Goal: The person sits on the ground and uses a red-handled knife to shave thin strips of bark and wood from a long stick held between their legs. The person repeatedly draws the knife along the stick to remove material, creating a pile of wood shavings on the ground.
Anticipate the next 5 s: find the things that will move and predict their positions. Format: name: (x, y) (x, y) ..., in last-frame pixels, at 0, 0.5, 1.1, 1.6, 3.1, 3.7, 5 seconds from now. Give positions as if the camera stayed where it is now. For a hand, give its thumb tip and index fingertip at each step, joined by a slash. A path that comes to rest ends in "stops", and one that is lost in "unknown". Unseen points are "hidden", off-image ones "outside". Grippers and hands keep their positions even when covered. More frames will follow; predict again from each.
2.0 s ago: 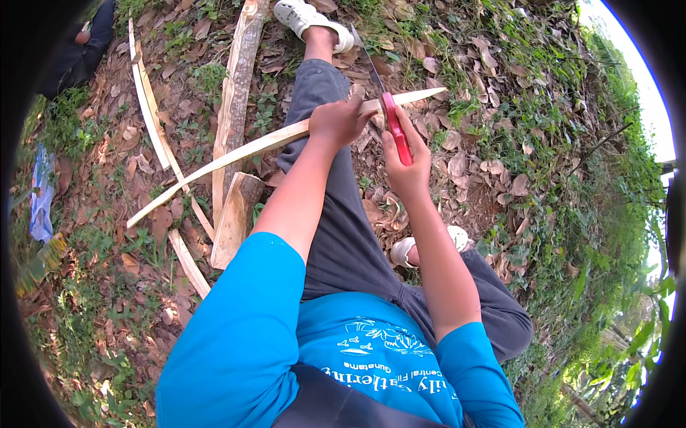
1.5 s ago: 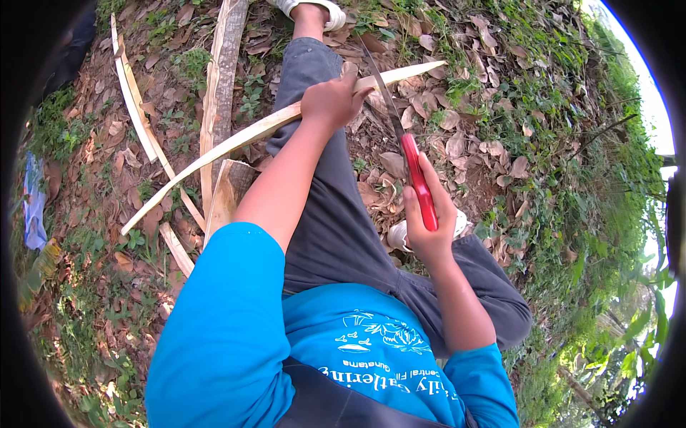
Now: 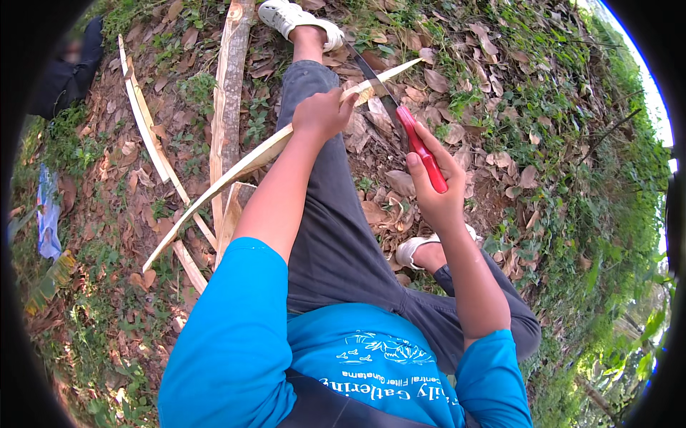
red-handled saw knife: (402, 112) (390, 111) (385, 108) (408, 159) (390, 116) (386, 128) (390, 133)
long curved wooden stick: (272, 146) (256, 151) (251, 152) (255, 149) (261, 155) stops
left hand: (356, 96)/(337, 101) (350, 83)/(337, 107) (351, 83)/(336, 110) (351, 81)/(336, 109) (349, 91)/(330, 113) (346, 92)/(331, 111) (350, 97)/(336, 115)
right hand: (410, 155)/(417, 123) (401, 152)/(405, 122) (396, 150)/(399, 118) (418, 209)/(423, 176) (400, 159)/(405, 129) (394, 172)/(401, 136) (399, 178)/(405, 145)

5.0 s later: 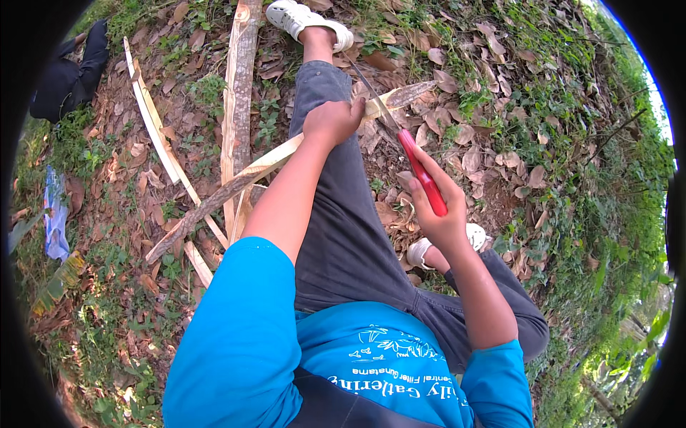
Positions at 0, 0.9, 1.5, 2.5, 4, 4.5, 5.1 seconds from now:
red-handled saw knife: (403, 136) (399, 122) (398, 125) (397, 119) (435, 183) (380, 109) (391, 116)
left hand: (361, 99)/(346, 117) (363, 104)/(343, 118) (360, 101)/(342, 118) (367, 117)/(339, 116) stops
right hand: (412, 180)/(417, 148) (408, 162)/(411, 134) (403, 167)/(406, 141) (403, 158)/(411, 126) (445, 233)/(457, 195) (384, 143)/(392, 110) (399, 155)/(407, 121)

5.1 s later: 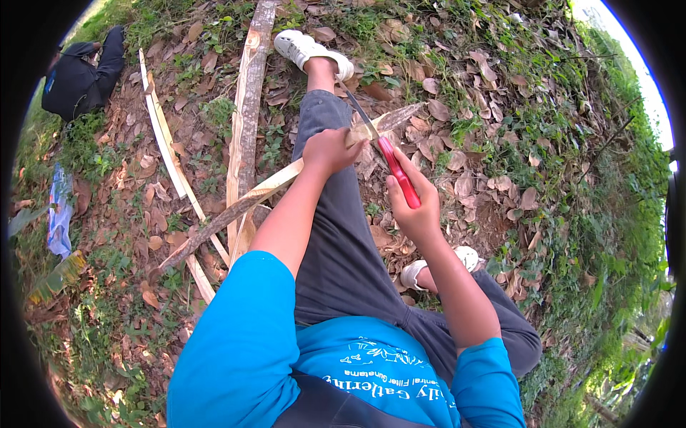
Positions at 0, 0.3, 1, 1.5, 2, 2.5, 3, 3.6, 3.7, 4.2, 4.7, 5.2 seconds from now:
red-handled saw knife: (383, 143) (402, 173) (381, 140) (391, 157) (411, 199) (369, 117) (371, 120) (424, 211) (430, 221) (379, 130) (393, 153) (420, 197)
right hand: (390, 178)/(397, 148) (409, 219)/(419, 185) (387, 175)/(394, 145) (397, 199)/(405, 166) (419, 247)/(428, 212) (372, 143)/(379, 117) (378, 147)/(384, 122) (432, 259)/(442, 225) (436, 267)/(447, 232) (387, 161)/(393, 133) (399, 193)/(406, 164) (430, 242)/(438, 209)

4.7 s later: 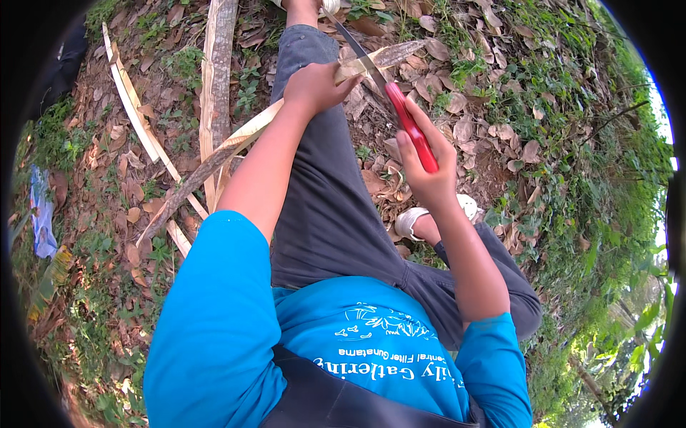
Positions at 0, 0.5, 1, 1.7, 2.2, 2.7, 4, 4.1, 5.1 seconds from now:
red-handled saw knife: (391, 90) (425, 142) (359, 52) (380, 70) (397, 109) (411, 109) (390, 104) (394, 110) (416, 140)
left hand: (360, 79)/(335, 74) (356, 72)/(331, 74) (358, 77)/(334, 79) (351, 67)/(331, 70) (360, 81)/(334, 81) (355, 93)/(328, 79) (342, 76)/(331, 69) (342, 76)/(331, 69) (336, 80)/(331, 71)
right hand: (398, 136)/(407, 103) (435, 195)/(447, 157) (363, 85)/(369, 56) (392, 109)/(400, 77) (403, 158)/(412, 125) (413, 162)/(429, 125) (396, 153)/(406, 117) (399, 159)/(409, 122) (423, 192)/(433, 156)

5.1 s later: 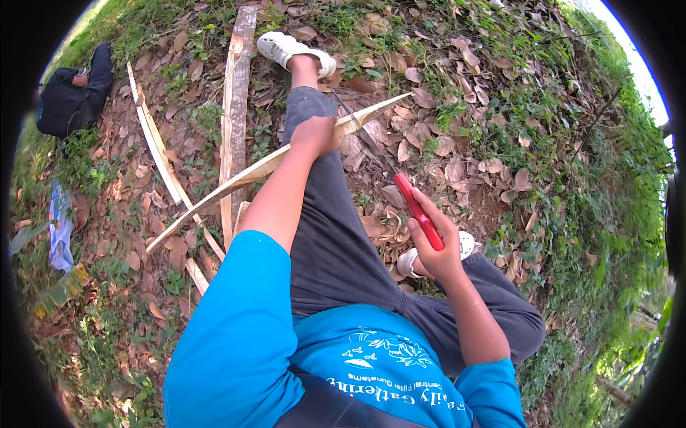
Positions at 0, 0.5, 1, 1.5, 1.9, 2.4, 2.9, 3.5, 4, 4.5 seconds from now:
red-handled saw knife: (399, 179) (370, 127) (368, 133) (384, 181) (362, 134) (367, 125) (405, 202) (376, 154) (377, 143) (401, 201)
right hand: (409, 223)/(415, 191) (374, 161)/(381, 135) (374, 169)/(380, 142) (393, 219)/(400, 187) (367, 175)/(373, 143) (374, 160)/(379, 133) (407, 244)/(416, 211) (384, 197)/(389, 166) (383, 180)/(389, 150) (402, 245)/(411, 213)

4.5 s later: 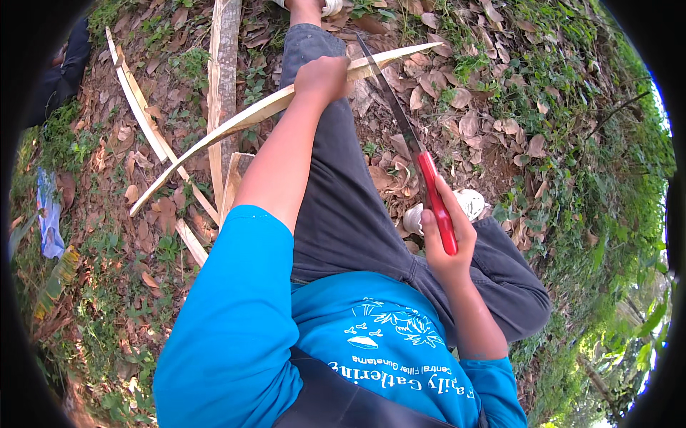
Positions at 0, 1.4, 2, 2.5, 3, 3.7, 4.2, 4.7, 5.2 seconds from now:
red-handled saw knife: (422, 157) (435, 151) (420, 135) (387, 86) (426, 186) (407, 145) (414, 137) (452, 164) (399, 85)
long curved wooden stick: (270, 105) (264, 115) (259, 119) (259, 120) (264, 117) (261, 119) (257, 139) (275, 109) (269, 109)
left hand: (344, 78)/(342, 69) (346, 83)/(335, 73) (353, 85)/(339, 71) (351, 83)/(338, 74) (351, 88)/(338, 75) (354, 91)/(342, 82) (349, 79)/(335, 78) (350, 83)/(344, 75) (356, 86)/(348, 78)
right hand: (421, 208)/(433, 172) (435, 203)/(448, 167) (420, 183)/(432, 148) (387, 126)/(398, 93) (423, 240)/(435, 204) (410, 197)/(421, 160) (418, 197)/(430, 156) (448, 216)/(468, 178) (403, 121)/(411, 90)

